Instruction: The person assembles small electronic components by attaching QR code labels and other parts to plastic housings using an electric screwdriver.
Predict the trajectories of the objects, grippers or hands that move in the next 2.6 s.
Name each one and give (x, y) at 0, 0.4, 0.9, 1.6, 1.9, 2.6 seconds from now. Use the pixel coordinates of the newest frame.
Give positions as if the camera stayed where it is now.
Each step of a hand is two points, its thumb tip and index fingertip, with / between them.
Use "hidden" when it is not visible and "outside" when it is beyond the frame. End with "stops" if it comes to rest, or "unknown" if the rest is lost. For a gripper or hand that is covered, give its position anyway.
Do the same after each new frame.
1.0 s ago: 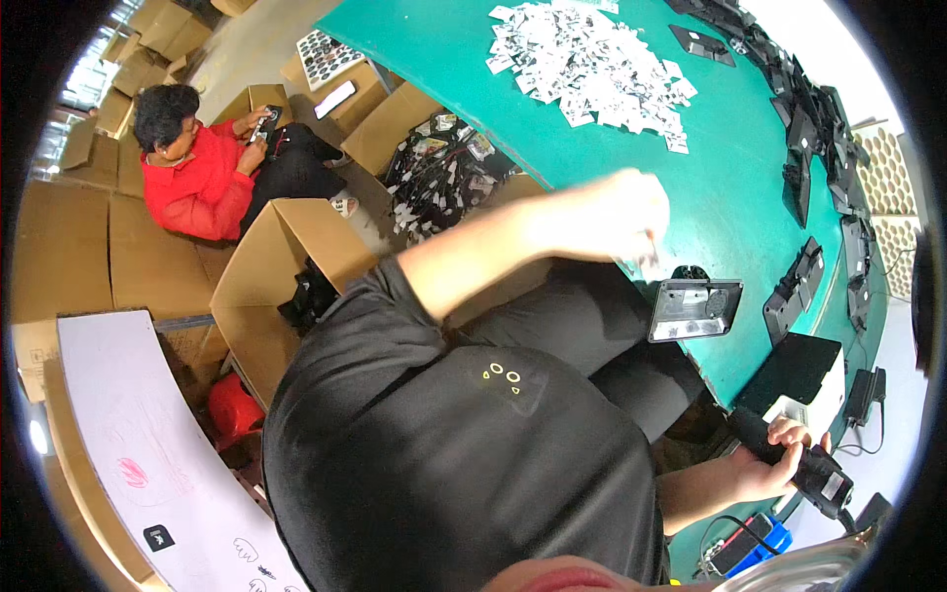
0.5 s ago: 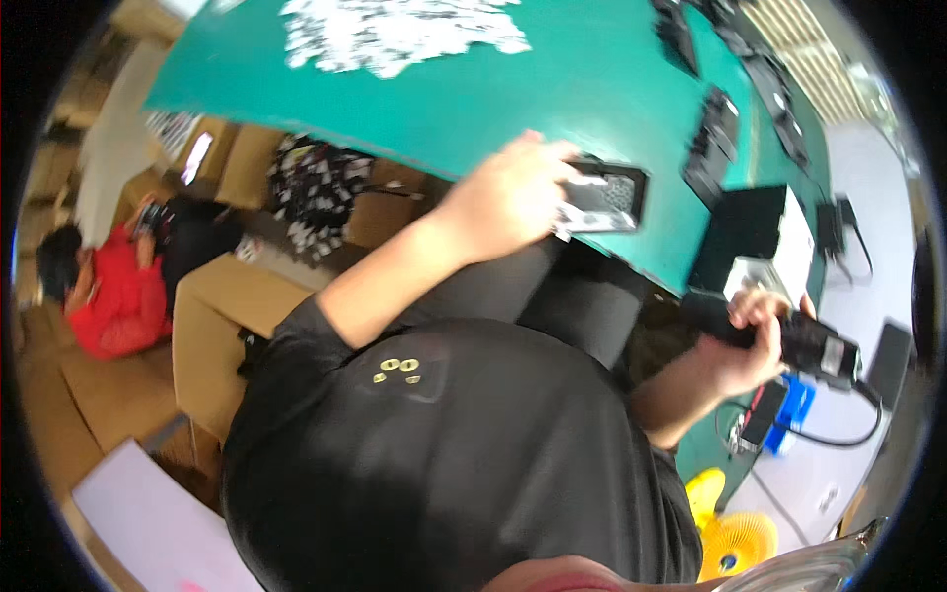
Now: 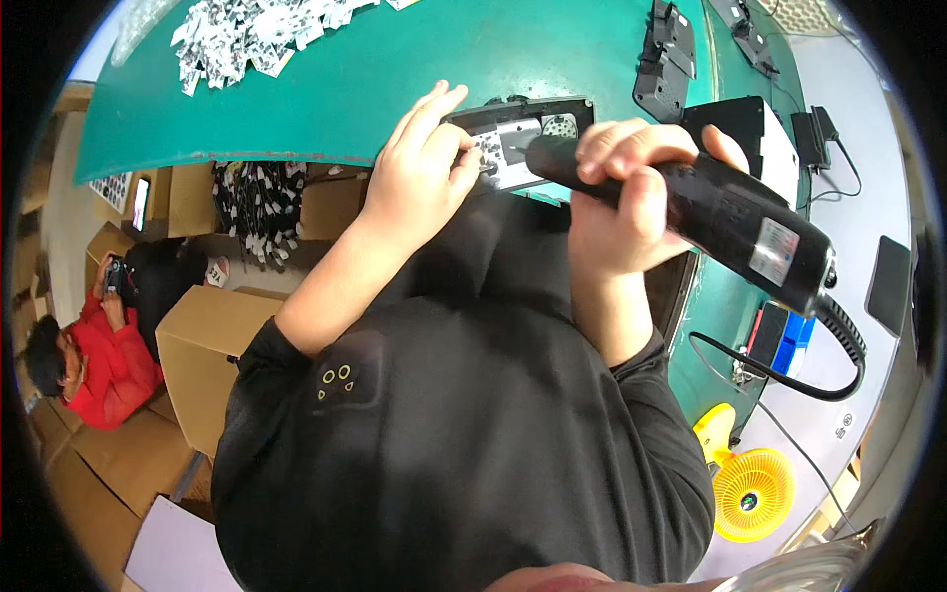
black electric screwdriver: (688, 203) (642, 182) (602, 183) (751, 334) (807, 331) (727, 284)
black plastic housing: (521, 136) (511, 127) (510, 123) (190, 344) hidden hidden
left hand: (470, 149)/(462, 145) (469, 153)/(461, 146) (469, 153)/(463, 143) (206, 365)/(208, 349) (227, 306)/(219, 305) (278, 335)/(273, 334)
right hand: (639, 161)/(734, 125) (563, 151)/(666, 99) (509, 170)/(594, 102) (755, 359)/(809, 320) (811, 312)/(844, 298) (712, 298)/(736, 292)

